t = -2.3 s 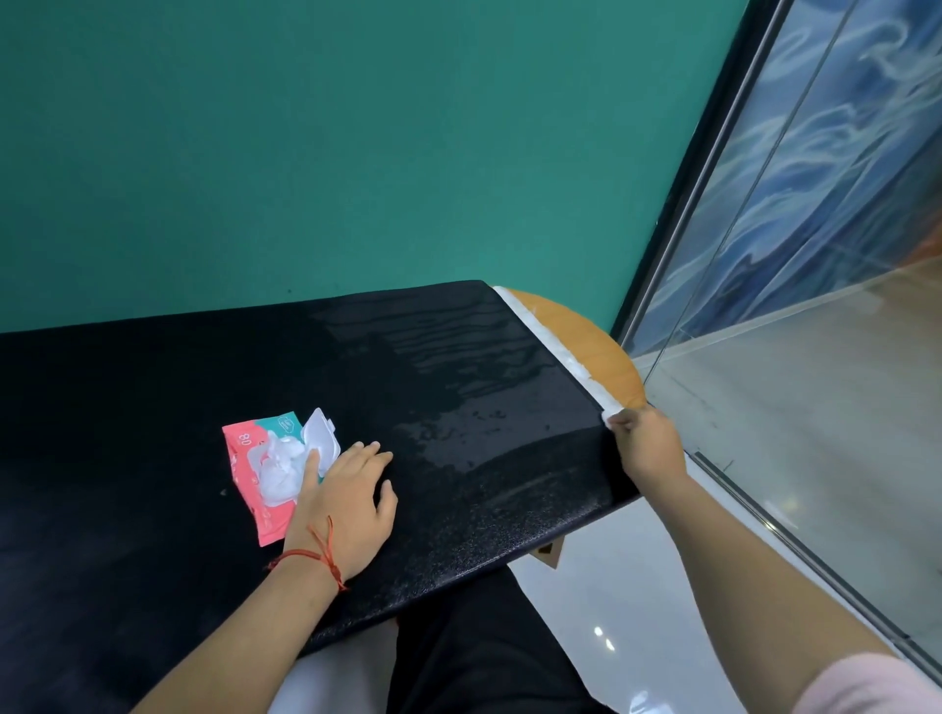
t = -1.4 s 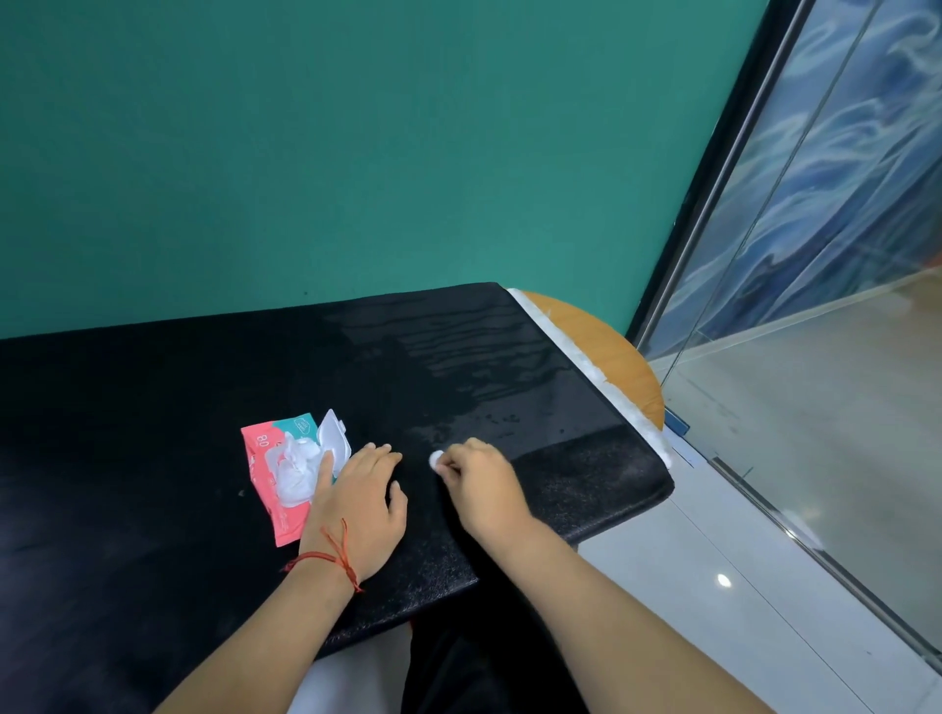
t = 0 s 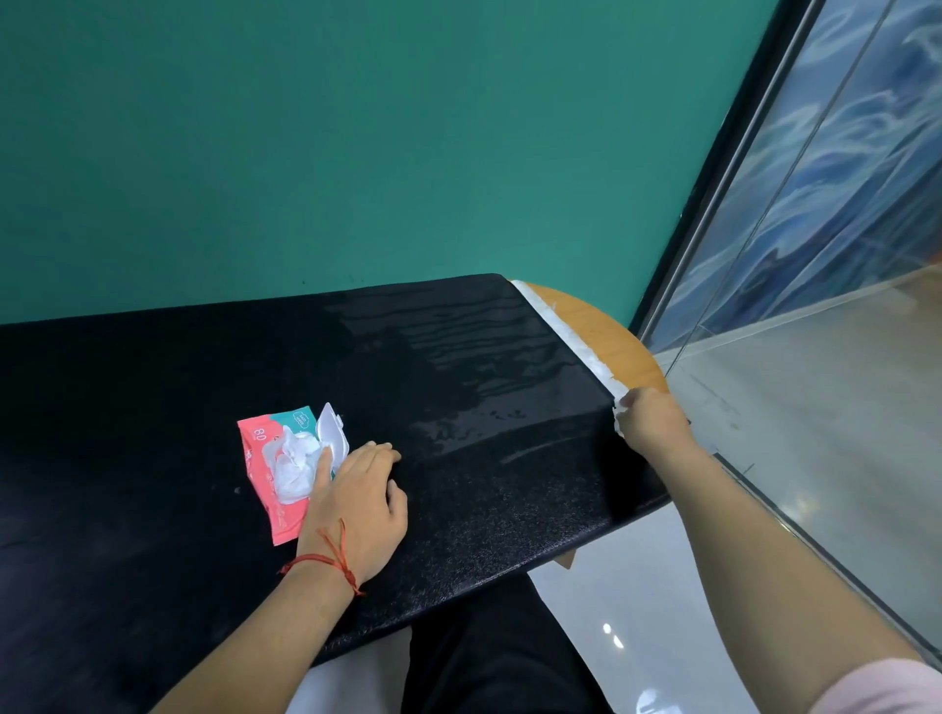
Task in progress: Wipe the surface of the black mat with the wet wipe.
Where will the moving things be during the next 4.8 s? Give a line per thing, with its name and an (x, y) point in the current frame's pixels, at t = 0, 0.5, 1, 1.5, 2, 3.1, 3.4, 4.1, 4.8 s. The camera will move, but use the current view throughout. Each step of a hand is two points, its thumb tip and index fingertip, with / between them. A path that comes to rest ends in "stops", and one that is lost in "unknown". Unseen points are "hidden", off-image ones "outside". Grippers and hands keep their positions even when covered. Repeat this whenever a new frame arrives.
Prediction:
crumpled white wet wipe: (620, 414) (485, 458) (602, 408) (539, 395) (414, 442) (439, 434) (468, 415) (414, 517) (494, 436)
left hand: (387, 485)/(395, 460) (387, 487)/(394, 463) (388, 487)/(395, 464) (384, 487)/(382, 454) (382, 484)/(375, 452) (380, 483)/(375, 454) (381, 483)/(375, 456) (396, 479)/(404, 469) (489, 437)/(500, 435)
right hand: (634, 420)/(628, 418) (493, 466)/(487, 470) (619, 422)/(612, 430) (558, 420)/(545, 423) (421, 457)/(410, 453) (453, 439)/(442, 441) (488, 432)/(477, 435) (497, 429)/(486, 423) (528, 445)/(531, 447)

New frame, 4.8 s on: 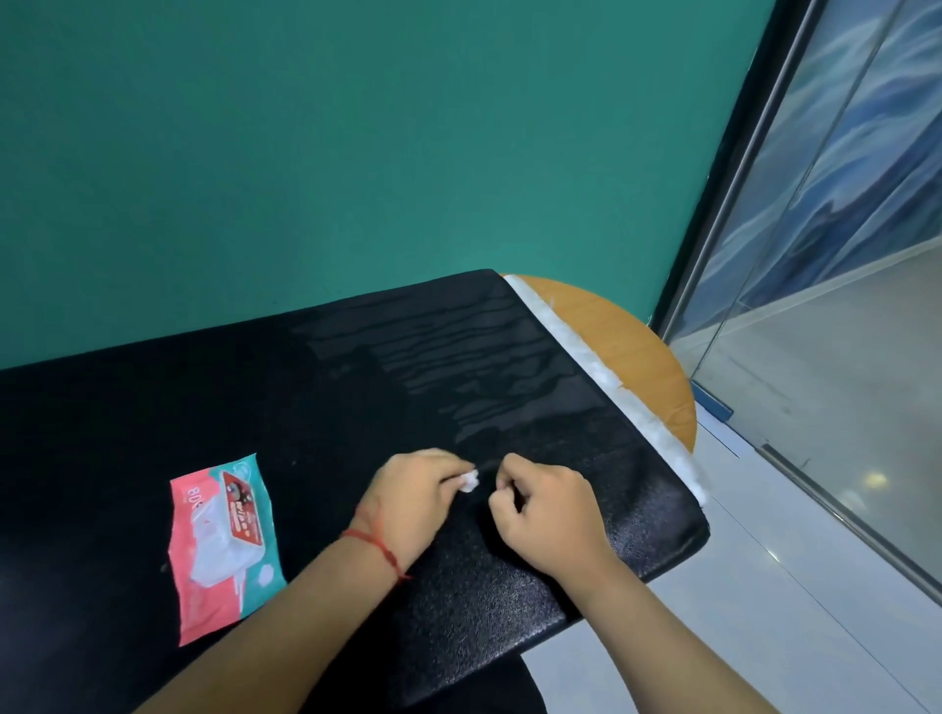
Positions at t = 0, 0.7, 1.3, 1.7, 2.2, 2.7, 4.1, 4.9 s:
crumpled white wet wipe: (468, 480) (475, 423) (466, 392) (439, 394) (472, 380) (487, 374) (522, 386) (564, 358)
left hand: (462, 481)/(476, 478) (462, 421)/(477, 427) (448, 391)/(468, 395) (422, 387)/(445, 391) (452, 377)/(473, 383) (471, 373)/(489, 378) (509, 379)/(527, 385) (550, 347)/(569, 352)
right hand: (507, 492)/(510, 493) (524, 479)/(526, 492) (500, 477)/(520, 494) (560, 422)/(569, 442) (585, 433)/(601, 457) stops

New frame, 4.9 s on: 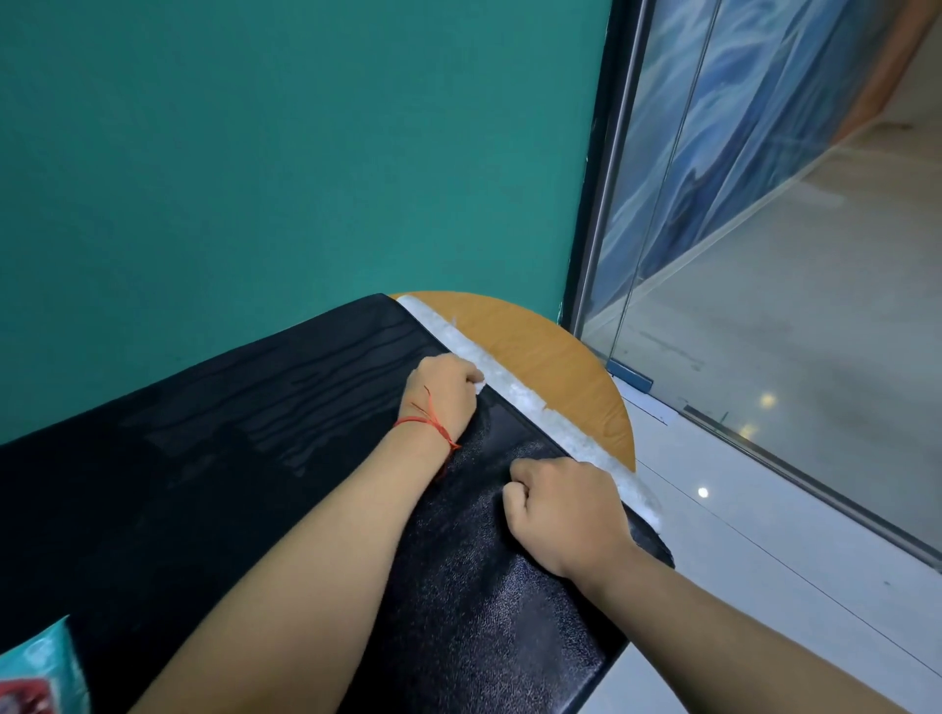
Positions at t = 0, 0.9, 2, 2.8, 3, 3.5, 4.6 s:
crumpled white wet wipe: (478, 387) (509, 432) (164, 468) (170, 515) (164, 515) (151, 514) (273, 423)
left hand: (460, 378)/(482, 378) (488, 423)/(512, 428) (146, 462)/(171, 458) (152, 519)/(168, 507) (120, 531)/(130, 491) outside/(13, 506) (9, 513)/(27, 502)
right hand: (520, 482)/(541, 502) (526, 479)/(545, 503) (530, 479)/(547, 506) (531, 477)/(545, 507) (524, 482)/(539, 511) (161, 521)/(142, 515) (282, 427)/(273, 426)

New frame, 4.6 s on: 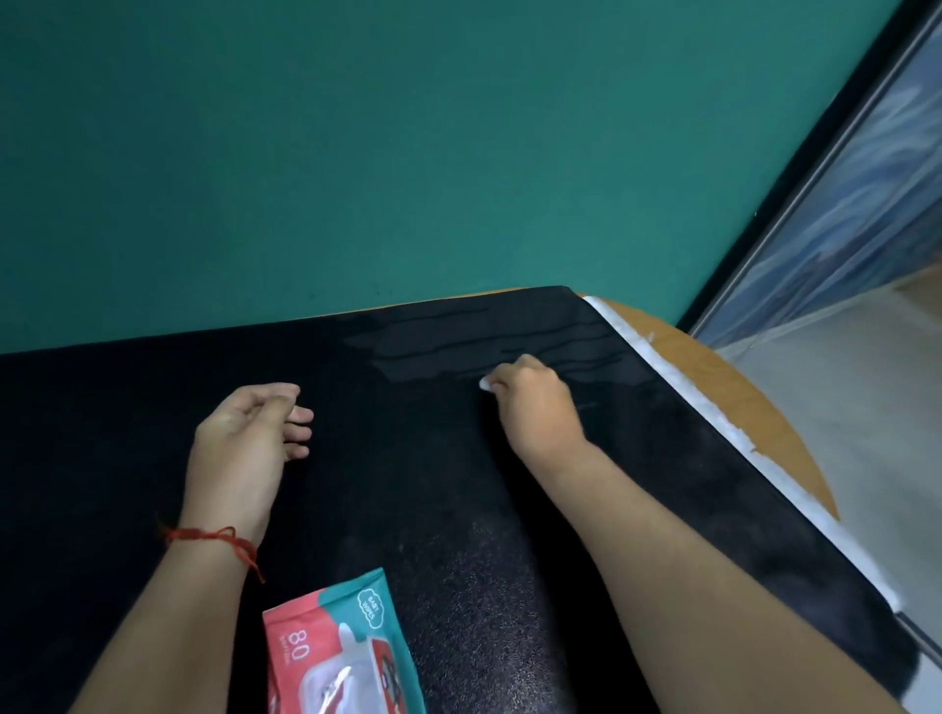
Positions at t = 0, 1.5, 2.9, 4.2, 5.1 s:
crumpled white wet wipe: (486, 384) (426, 437) hidden (590, 357) (295, 367)
left hand: (281, 399)/(298, 394) (303, 401)/(324, 400) (307, 403)/(326, 401) (310, 404)/(327, 403) (297, 409)/(312, 405)
right hand: (502, 392)/(489, 388) (433, 439)/(421, 437) (338, 399)/(323, 398) (594, 362)/(595, 364) (316, 365)/(300, 368)

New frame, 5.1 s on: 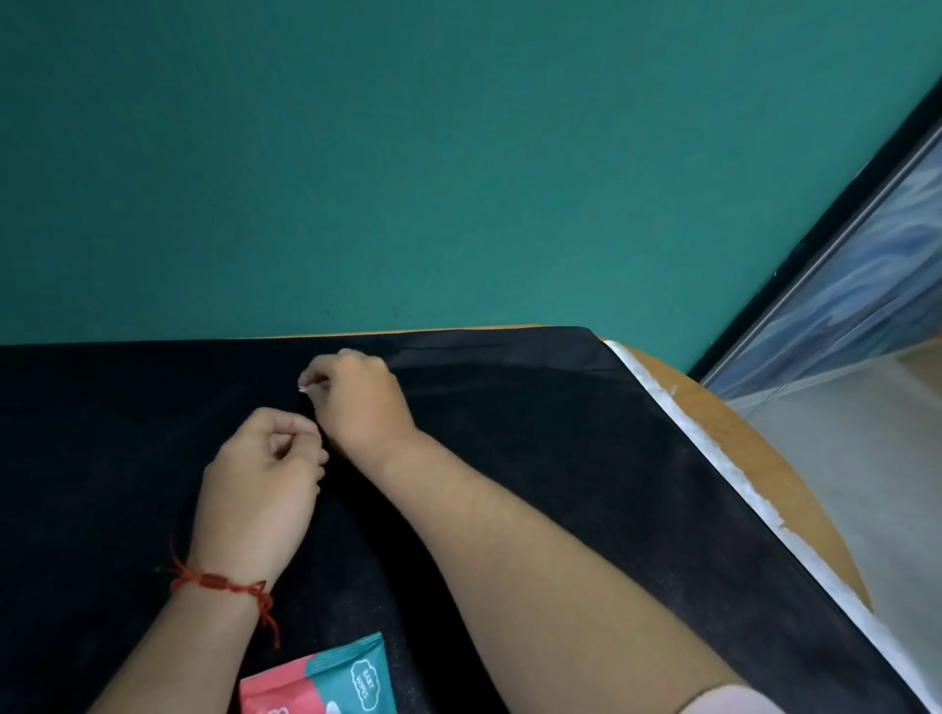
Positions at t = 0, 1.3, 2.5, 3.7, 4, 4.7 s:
crumpled white wet wipe: (303, 387) (451, 331) (372, 350) (541, 341) (556, 342) (612, 374)
left hand: (303, 437)/(320, 435) (304, 424)/(314, 431) (308, 432)/(322, 433) (288, 437)/(292, 444) (293, 435)/(299, 440) (297, 440)/(303, 446)
right hand: (326, 388)/(308, 389) (466, 339)/(455, 337) (386, 352)/(379, 354) (546, 349)/(546, 354) (565, 352)/(550, 351) (631, 378)/(612, 379)

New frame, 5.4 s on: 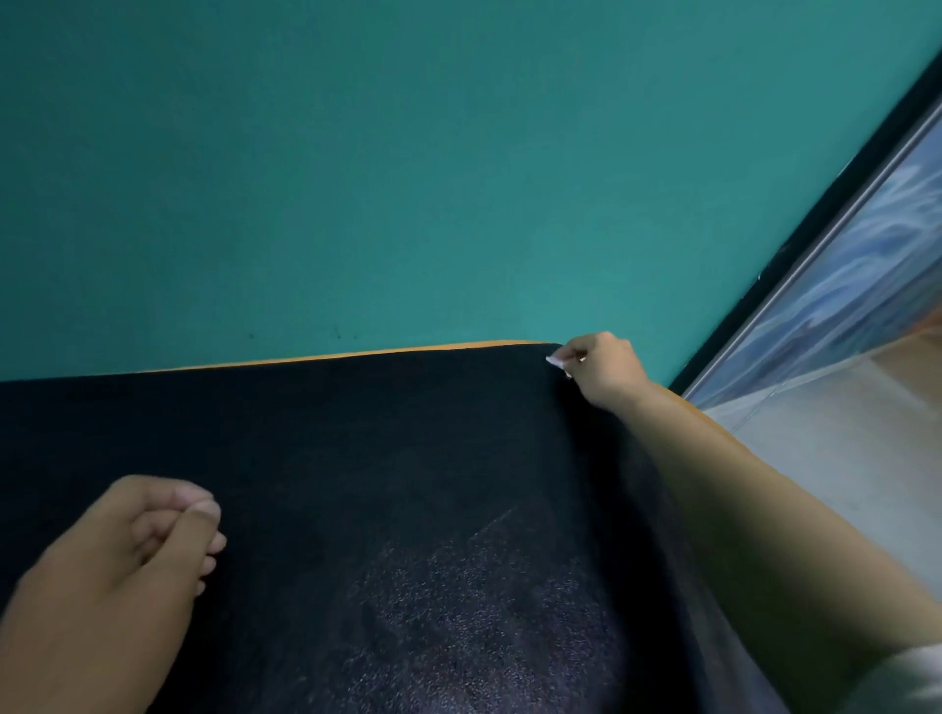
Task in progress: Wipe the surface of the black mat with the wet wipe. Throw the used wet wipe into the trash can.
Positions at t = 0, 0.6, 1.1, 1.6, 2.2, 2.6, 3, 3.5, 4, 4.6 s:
crumpled white wet wipe: (558, 362) (352, 589) (460, 418) (479, 590) outside outside hidden hidden hidden hidden
left hand: (202, 501)/(210, 498) (197, 509)/(212, 506) (194, 512)/(208, 507) (198, 528)/(210, 530) outside unknown
right hand: (564, 361)/(557, 364) (366, 610)/(348, 605) (459, 426)/(454, 422) (496, 610)/(470, 611) outside unknown

